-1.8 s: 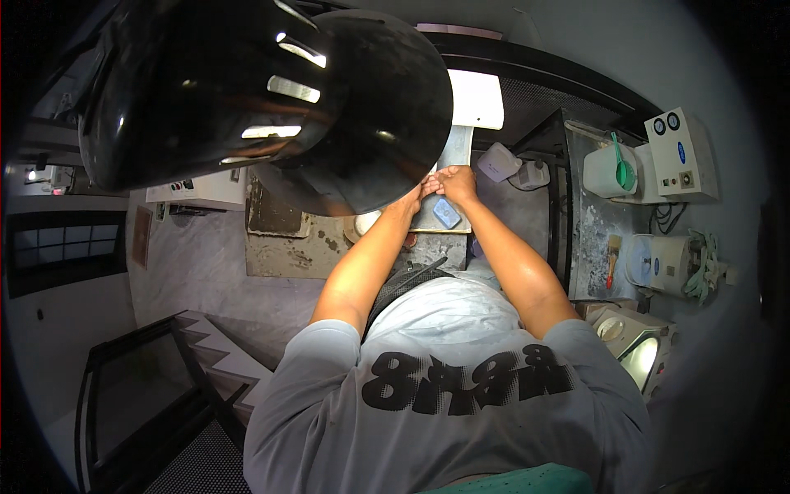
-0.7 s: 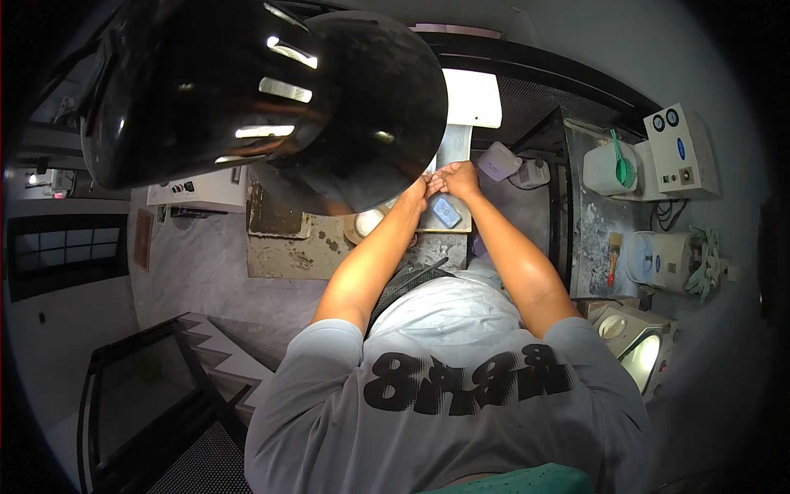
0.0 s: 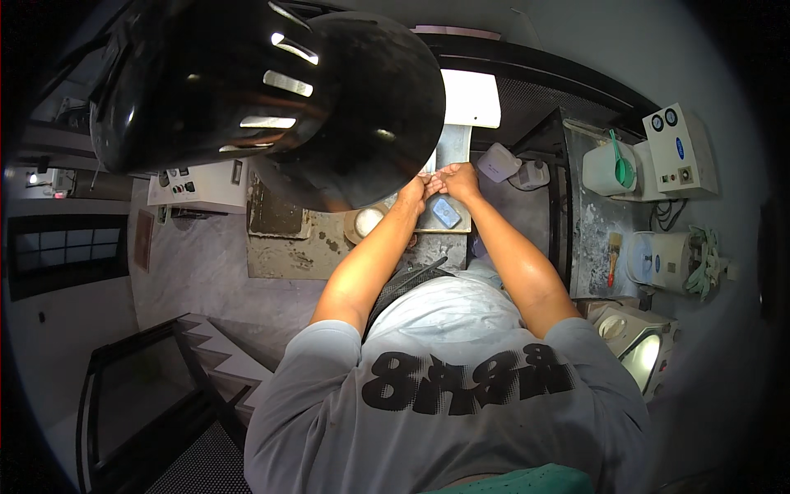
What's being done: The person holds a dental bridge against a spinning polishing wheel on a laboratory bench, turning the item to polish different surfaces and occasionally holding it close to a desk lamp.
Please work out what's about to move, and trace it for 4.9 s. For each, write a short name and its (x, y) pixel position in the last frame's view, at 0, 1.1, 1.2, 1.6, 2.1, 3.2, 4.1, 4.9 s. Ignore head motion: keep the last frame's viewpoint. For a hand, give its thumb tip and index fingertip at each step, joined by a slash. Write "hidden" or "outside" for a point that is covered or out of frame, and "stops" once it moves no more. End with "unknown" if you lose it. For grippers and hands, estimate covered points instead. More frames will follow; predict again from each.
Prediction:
small pink dental bridge: (433, 177) (434, 176) (434, 176) (435, 176) (433, 177) (435, 172) (443, 199) (450, 223)
left hand: (427, 175)/(434, 174) (428, 176)/(433, 174) (428, 175)/(433, 173) (428, 176)/(431, 173) (428, 178)/(434, 175) (427, 176)/(428, 174) (430, 207)/(431, 203) (436, 229)/(438, 224)
right hand: (437, 172)/(438, 174) (438, 172)/(438, 173) (438, 172)/(439, 173) (438, 171)/(438, 172) (438, 173)/(437, 173) (453, 178)/(450, 168) (466, 206)/(465, 199) (474, 233)/(474, 224)

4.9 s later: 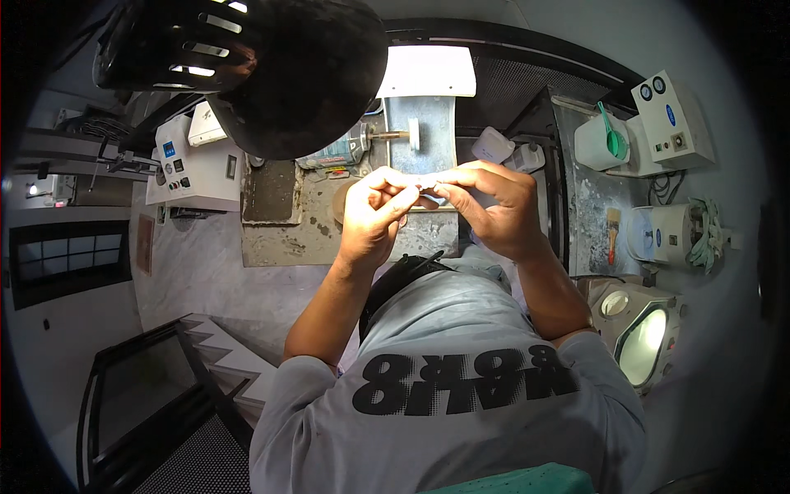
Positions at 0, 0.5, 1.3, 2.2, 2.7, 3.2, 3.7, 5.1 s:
small pink dental bridge: (425, 183) (428, 186) (419, 182) (410, 184) (402, 173) (403, 172) (408, 174) (417, 165)
left hand: (412, 191)/(414, 186) (414, 195)/(416, 190) (405, 184)/(407, 173) (400, 182)/(401, 177) (386, 175)/(387, 170) (383, 172)/(389, 168) (391, 176)/(393, 168) (411, 158)/(414, 159)
right hand: (450, 190)/(448, 181) (452, 194)/(452, 185) (439, 197)/(445, 187) (429, 199)/(432, 185) (505, 188)/(513, 171) (668, 325)/(674, 338) (654, 324)/(660, 324) (551, 182)/(557, 172)

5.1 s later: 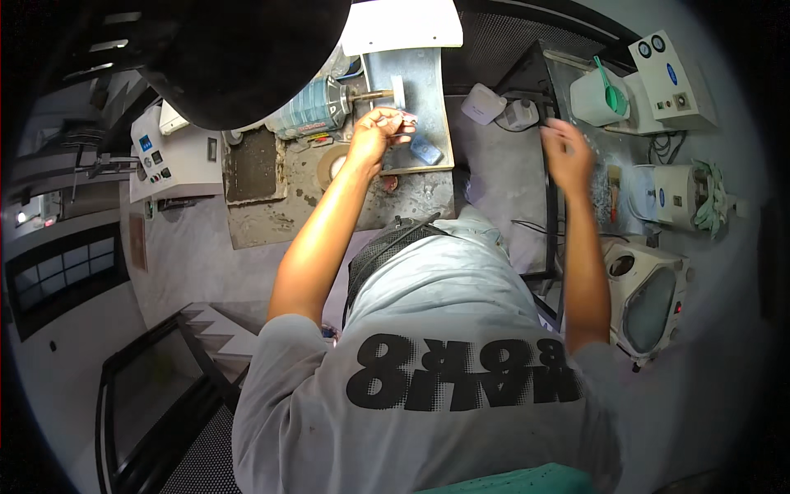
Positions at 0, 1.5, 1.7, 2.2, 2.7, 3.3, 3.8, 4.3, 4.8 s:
right hand: (553, 138)/(558, 128) (418, 112)/(417, 112) stops

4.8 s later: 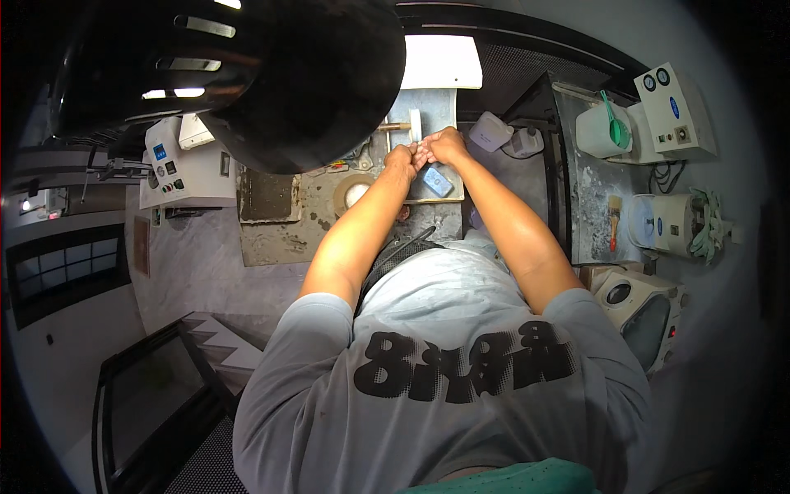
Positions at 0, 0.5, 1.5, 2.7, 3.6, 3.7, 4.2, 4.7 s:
small pink dental bridge: (421, 146) (421, 146) (410, 147) (433, 161) (407, 146) stops
left hand: (412, 145)/(417, 144) (413, 145)/(418, 143) (399, 150)/(399, 148) (427, 166)/(428, 157) (404, 145)/(407, 146) stops
right hand: (425, 142)/(423, 143) (425, 143)/(423, 143) (432, 162)/(426, 149) (445, 168)/(440, 171) (413, 145)/(410, 145) stops

